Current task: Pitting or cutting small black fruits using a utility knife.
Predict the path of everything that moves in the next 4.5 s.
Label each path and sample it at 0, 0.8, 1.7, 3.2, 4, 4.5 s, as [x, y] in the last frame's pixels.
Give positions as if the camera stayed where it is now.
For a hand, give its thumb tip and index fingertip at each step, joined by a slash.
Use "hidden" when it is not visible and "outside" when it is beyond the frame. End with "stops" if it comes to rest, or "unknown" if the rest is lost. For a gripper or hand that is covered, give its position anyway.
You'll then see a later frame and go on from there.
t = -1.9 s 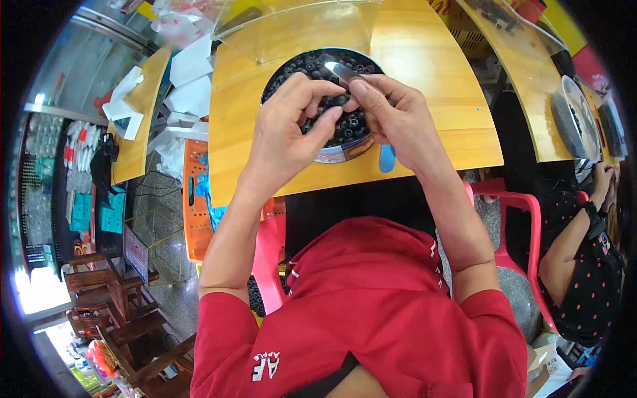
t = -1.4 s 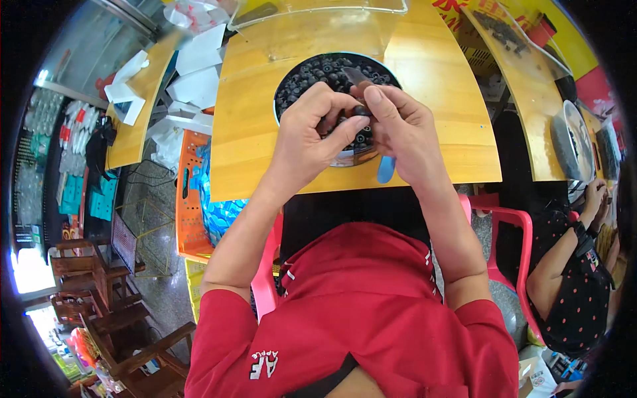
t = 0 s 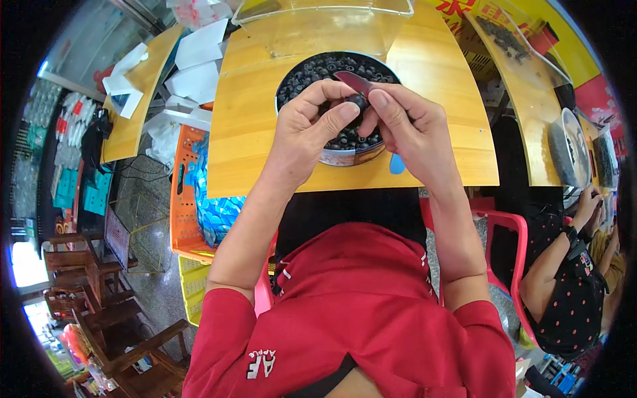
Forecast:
small knife with blue handle: [374, 106] [409, 104] [383, 101] [374, 104] [416, 105] [411, 108]
left hand: [351, 105]/[354, 96] [335, 98]/[331, 86] [347, 110]/[350, 99] [339, 99]/[346, 89] [348, 104]/[348, 95] [339, 107]/[343, 95]
right hand: [379, 95]/[360, 85] [416, 85]/[393, 82] [367, 91]/[359, 86] [374, 88]/[352, 90] [422, 83]/[399, 80] [414, 86]/[392, 83]

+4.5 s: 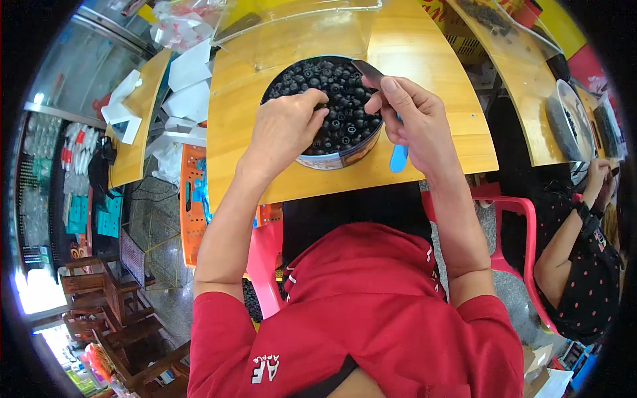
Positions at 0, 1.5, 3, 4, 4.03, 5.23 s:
small knife with blue handle: [390, 103] [389, 95] [360, 114] [351, 106] [352, 106] [389, 81]
left hand: [322, 112]/[324, 100] [323, 129]/[319, 122] [329, 120]/[328, 100] [321, 111]/[327, 97] [323, 111]/[329, 98] [222, 292]/[222, 293]
right hand: [389, 81]/[368, 81] [380, 79]/[363, 73] [345, 101]/[339, 103] [351, 97]/[333, 87] [350, 96]/[333, 86] [385, 70]/[375, 68]

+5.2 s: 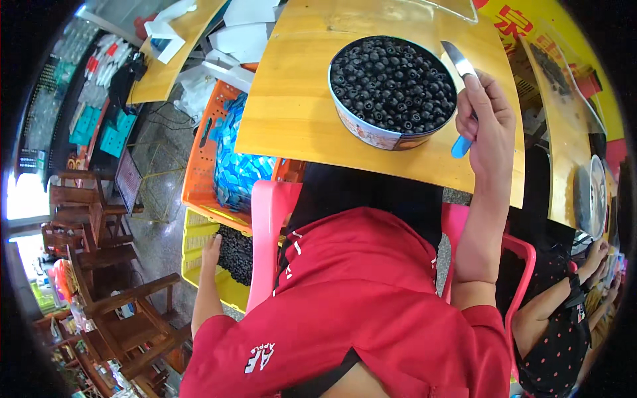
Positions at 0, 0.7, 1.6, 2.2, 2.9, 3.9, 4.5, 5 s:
small knife with blue handle: [472, 92] [463, 94] [443, 99] [448, 99] [445, 97] [470, 94] [454, 96] [458, 98]
left hand: [213, 234]/[213, 235] [356, 98]/[355, 87] [412, 108]/[412, 90] [421, 99]/[420, 80] [418, 86]/[420, 77] [381, 91]/[377, 84] [421, 102]/[420, 87] [435, 103]/[434, 92]
right hand: [473, 80]/[463, 74] [461, 84]/[454, 80] [427, 89]/[422, 83] [440, 87]/[434, 78] [452, 89]/[434, 72] [477, 80]/[455, 75] [438, 84]/[431, 74] [450, 89]/[435, 78]

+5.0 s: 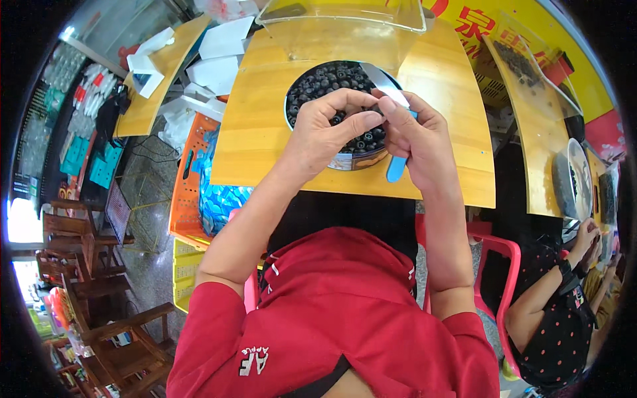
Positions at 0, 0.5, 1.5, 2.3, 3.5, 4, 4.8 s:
left hand: [377, 118]/[377, 108] [363, 106]/[367, 101] [305, 74]/[329, 83] [321, 115]/[327, 105] [372, 117]/[372, 101] [378, 120]/[377, 105] [368, 112]/[369, 104]
right hand: [391, 103]/[377, 94] [393, 103]/[376, 95] [405, 93]/[386, 89] [410, 91]/[390, 85] [386, 97]/[382, 87] [391, 98]/[381, 90] [395, 106]/[376, 93]

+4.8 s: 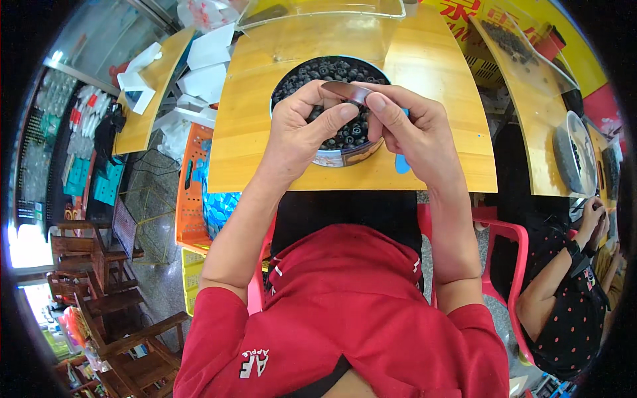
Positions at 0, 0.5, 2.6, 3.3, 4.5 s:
small knife with blue handle: [376, 106] [378, 102] [380, 103] [372, 102] [399, 92]
left hand: [351, 107]/[352, 98] [354, 112]/[352, 101] [351, 114]/[349, 99] [340, 105]/[341, 94] [284, 82]/[289, 91]
right hand: [377, 97]/[358, 85] [374, 91]/[359, 89] [367, 96]/[356, 90] [368, 98]/[353, 90] [398, 78]/[377, 77]

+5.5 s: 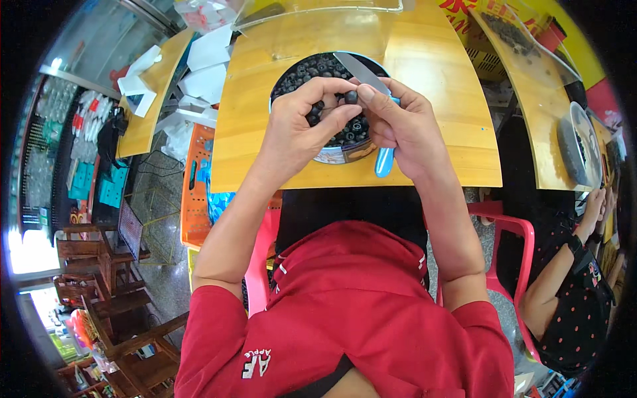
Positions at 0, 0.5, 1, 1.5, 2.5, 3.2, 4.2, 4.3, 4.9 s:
small knife with blue handle: [381, 99] [379, 98] [377, 100] [372, 95] [371, 103] [403, 85] [383, 98] stops
left hand: [353, 110]/[353, 91] [349, 107]/[350, 93] [351, 109]/[353, 100] [337, 104]/[345, 93] [336, 102]/[341, 93] [275, 71]/[292, 81] [348, 110]/[347, 88] [349, 111]/[349, 88] [352, 111]/[354, 87]
right hand: [367, 88]/[355, 85] [364, 91]/[356, 87] [361, 89]/[352, 88] [370, 87]/[355, 84] [371, 92]/[351, 86] [404, 70]/[380, 66] [368, 87]/[361, 81] stops

